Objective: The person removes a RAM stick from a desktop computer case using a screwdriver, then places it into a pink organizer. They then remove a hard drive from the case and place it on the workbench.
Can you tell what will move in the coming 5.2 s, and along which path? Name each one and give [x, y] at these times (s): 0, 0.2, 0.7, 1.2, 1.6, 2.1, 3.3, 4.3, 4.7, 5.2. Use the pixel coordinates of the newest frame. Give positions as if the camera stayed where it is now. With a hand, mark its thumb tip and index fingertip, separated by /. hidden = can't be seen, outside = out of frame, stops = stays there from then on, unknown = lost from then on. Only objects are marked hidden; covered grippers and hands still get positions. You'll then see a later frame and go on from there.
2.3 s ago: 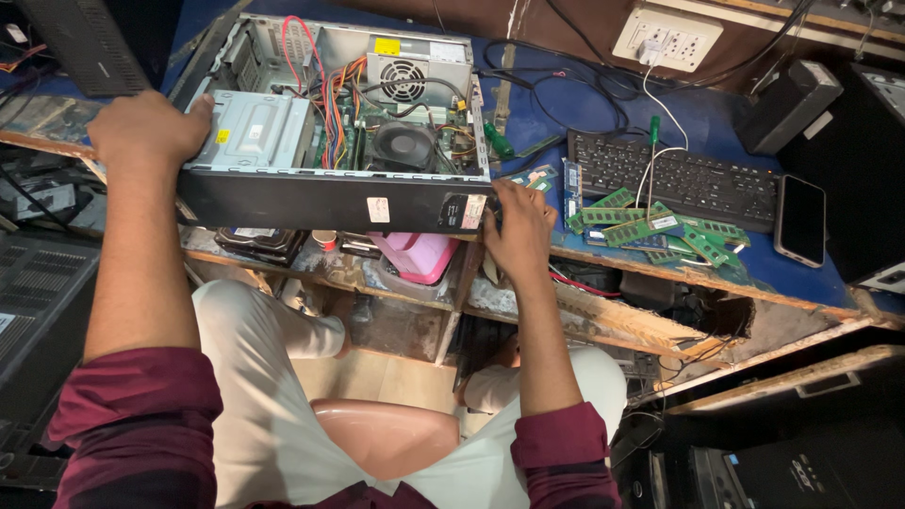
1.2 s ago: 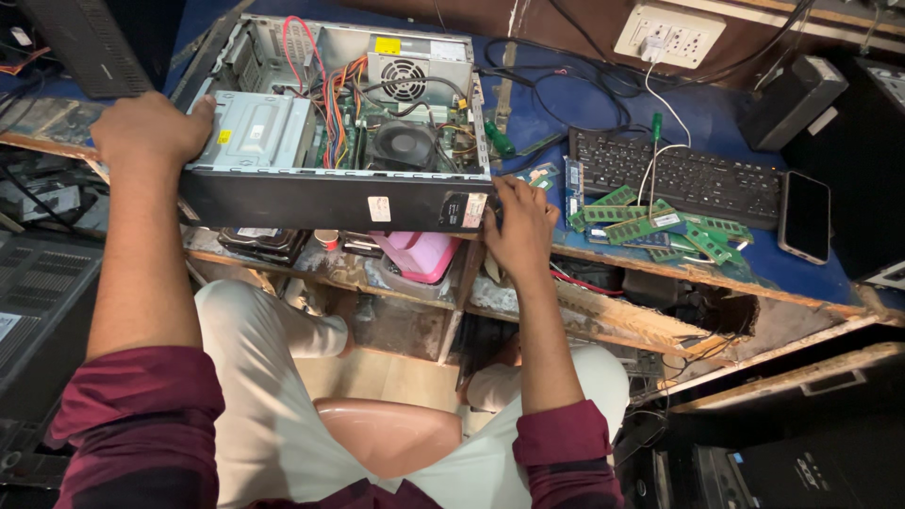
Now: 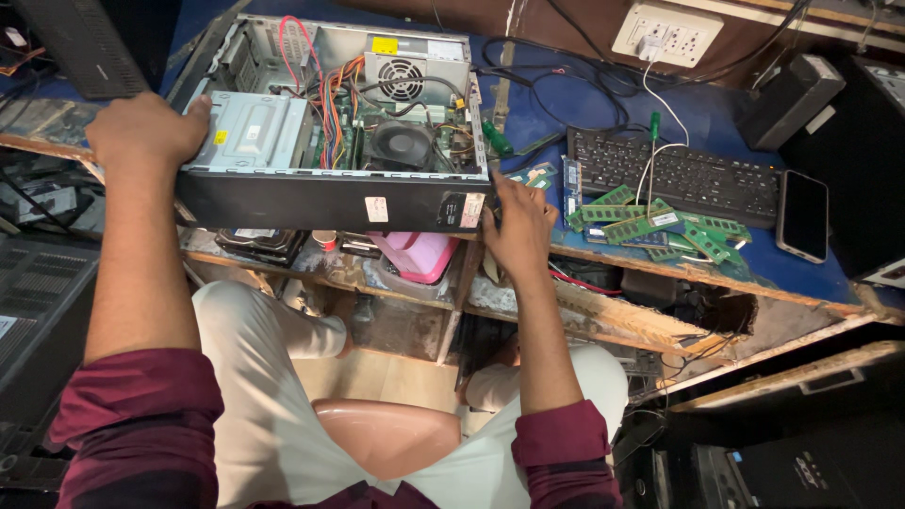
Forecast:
black power cable plug: hidden hidden hidden hidden hidden hidden hidden [480, 55] [481, 50] [504, 58]
right hand: [486, 215]/[496, 170] [486, 214]/[496, 172] [485, 214]/[496, 173] [485, 215]/[492, 173] [488, 213]/[492, 174] [488, 210]/[497, 169] [507, 117]/[506, 111] [510, 72]/[501, 67] [517, 67]/[506, 68] [544, 72]/[539, 80]

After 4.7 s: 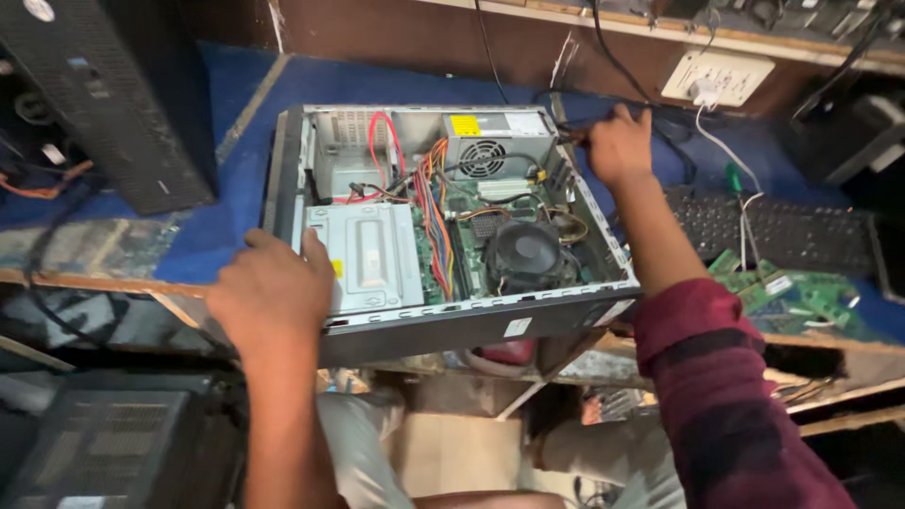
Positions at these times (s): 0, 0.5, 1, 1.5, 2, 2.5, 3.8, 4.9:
black power cable plug: [573, 134] [587, 136] [609, 172] [634, 214] stops
right hand: [595, 140]/[580, 140] [617, 140]/[609, 146] [559, 180]/[552, 157] [472, 276]/[437, 187] [452, 262]/[456, 176] [479, 285]/[450, 187] [489, 295]/[442, 225] [490, 297]/[456, 241]

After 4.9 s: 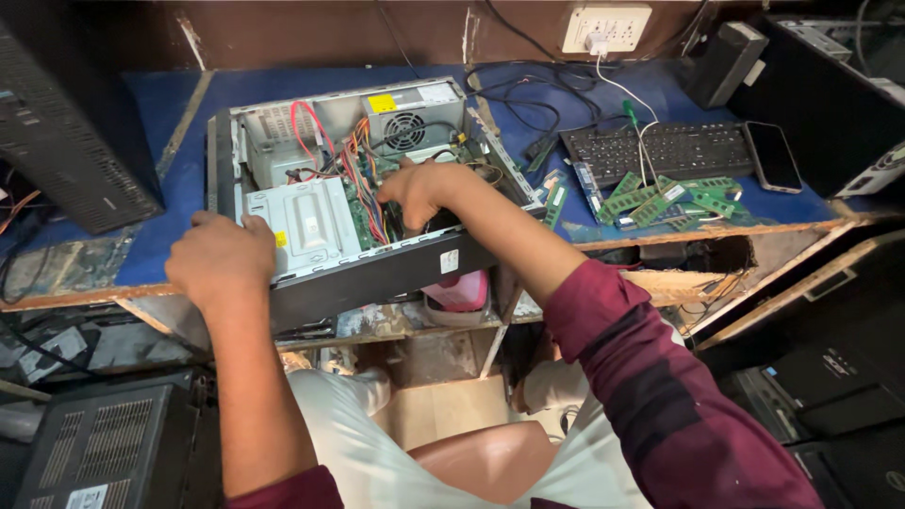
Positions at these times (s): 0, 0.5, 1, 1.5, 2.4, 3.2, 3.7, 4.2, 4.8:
pink plastic organizer: [457, 291] [457, 291] [457, 291] [457, 291] [457, 291] [452, 294] [459, 306] [446, 309] [474, 345]
single green RAM stick: [393, 212] [392, 216] [390, 213] [389, 206] [670, 207] [617, 249] [584, 261] [544, 362] [605, 332]
left hand: [250, 218]/[201, 232] [248, 219]/[203, 235] [247, 218]/[202, 231] [241, 215]/[198, 232] [384, 318]/[365, 321] [461, 293]/[402, 278] [470, 324]/[420, 304] [439, 316]/[387, 295] [468, 387]/[423, 332]
right hand: [418, 240]/[381, 199] [420, 231]/[379, 203] [411, 219]/[382, 202] [416, 223]/[374, 191] [745, 245]/[667, 180] [703, 267]/[601, 228] [664, 276]/[560, 250] [579, 352]/[518, 363] [523, 376]/[497, 344]

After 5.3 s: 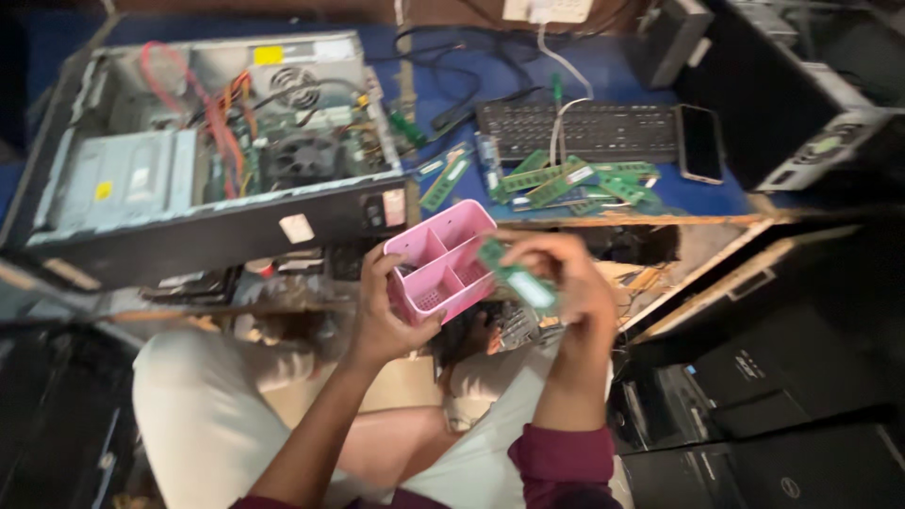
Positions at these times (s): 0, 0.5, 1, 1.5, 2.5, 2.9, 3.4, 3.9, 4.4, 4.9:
pink plastic organizer: [443, 264] [447, 279] [452, 287] [451, 296] [457, 303] [458, 305] [476, 293] [511, 188] [513, 179] [507, 180]
single green RAM stick: [518, 277] [477, 259] [467, 278] [466, 286] [473, 293] [474, 295] [496, 285] [547, 201] [547, 191] [542, 192]
bunch of green and blue RAM sticks: [544, 184] [544, 184] [544, 184] [545, 161] [591, 166] [597, 149] [623, 155] [638, 175] [667, 85] [619, 78]
left hand: [438, 312]/[401, 255] [450, 318]/[409, 270] [452, 329]/[414, 280] [449, 339]/[414, 289] [453, 345]/[423, 290] [455, 347]/[425, 292] [467, 337]/[440, 279] [481, 221]/[470, 149] [483, 216]/[470, 130] [481, 215]/[468, 133]
right hand: [566, 319]/[497, 261] [485, 250]/[471, 252] [518, 183]/[554, 177] [498, 172]/[555, 142] [536, 184]/[615, 165] [569, 181]/[605, 151] [606, 181]/[653, 139] [618, 177]/[663, 161] [631, 101]/[660, 78] [580, 95]/[599, 82]

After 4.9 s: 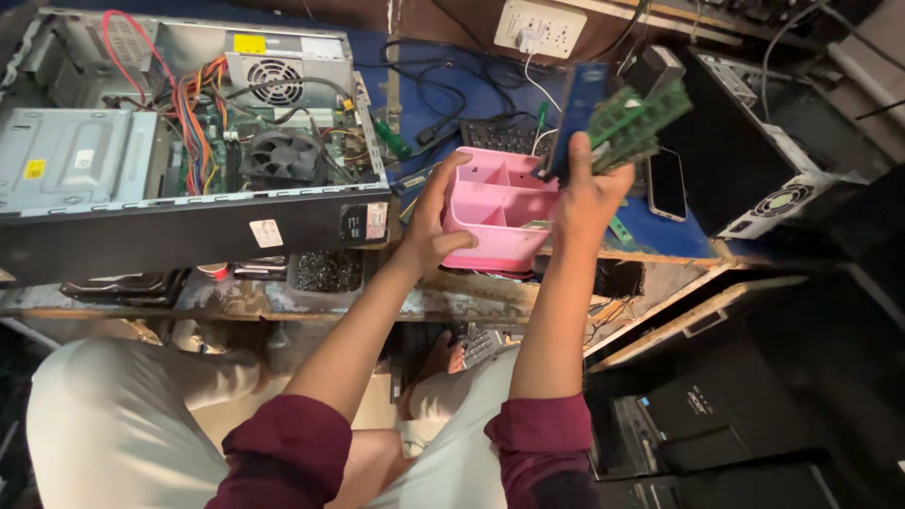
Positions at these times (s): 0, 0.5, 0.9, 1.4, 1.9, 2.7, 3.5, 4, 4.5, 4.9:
bunch of green and blue RAM sticks: [617, 124] [558, 125] [533, 173] [534, 173] [536, 174] [537, 174] hidden hidden hidden hidden
second bunch of green and blue RAM sticks: hidden hidden hidden [593, 201] [588, 192] [623, 165] [524, 103] [468, 145] [480, 134] [500, 128]
left hand: [471, 242]/[465, 158] [468, 245]/[466, 161] [468, 247]/[463, 164] [469, 243]/[465, 158] [470, 244]/[465, 160] [470, 244]/[464, 159] [468, 242]/[463, 160] [467, 244]/[454, 155] [469, 244]/[413, 146] [472, 246]/[426, 139]
right hand: [579, 136]/[598, 125] [530, 137]/[532, 140] [569, 143]/[554, 147] [558, 220]/[615, 210] [556, 194]/[567, 187] [613, 172]/[620, 162] [520, 118]/[546, 94] [480, 148]/[488, 136] [508, 140]/[519, 126] [537, 136]/[546, 126]

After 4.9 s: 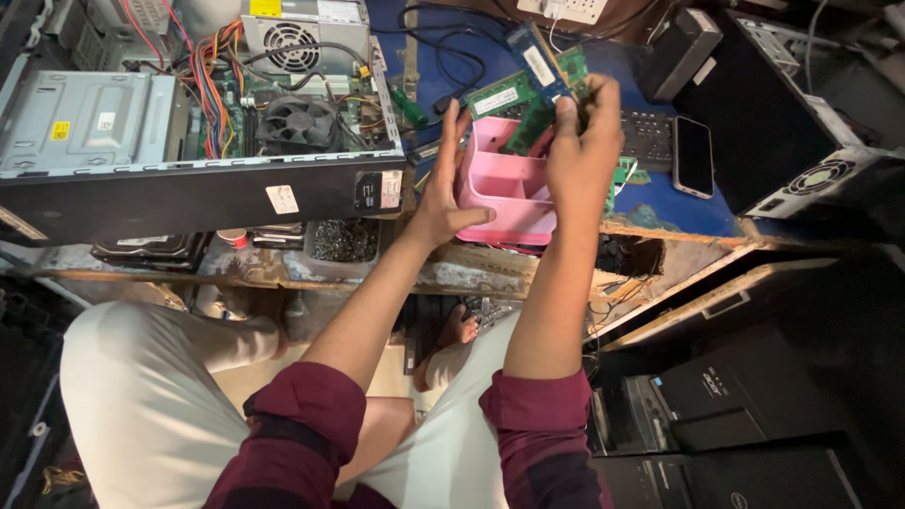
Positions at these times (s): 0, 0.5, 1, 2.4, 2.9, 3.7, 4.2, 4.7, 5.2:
pink plastic organizer: [509, 181] [503, 186] [509, 182] [529, 181] [527, 184] [524, 182] [526, 184] [523, 182] [518, 188]
second bunch of green and blue RAM sticks: [532, 85] [505, 102] [522, 115] [523, 137] [522, 141] [520, 139] [517, 141] [518, 139] hidden
bunch of green RAM sticks: [619, 178] [619, 178] hidden [621, 168] [620, 168] [621, 189] [621, 198] [704, 157] [587, 132]
left hand: [493, 216]/[449, 102] [495, 218]/[472, 116] [491, 217]/[470, 116] [499, 217]/[478, 109] stops
right hand: [567, 101]/[578, 90] [527, 113]/[533, 100] [538, 104]/[586, 79] [586, 201]/[602, 179] [606, 191]/[625, 156] [598, 198]/[600, 163] [581, 179]/[590, 167] [677, 139]/[700, 141] [548, 136]/[570, 128]

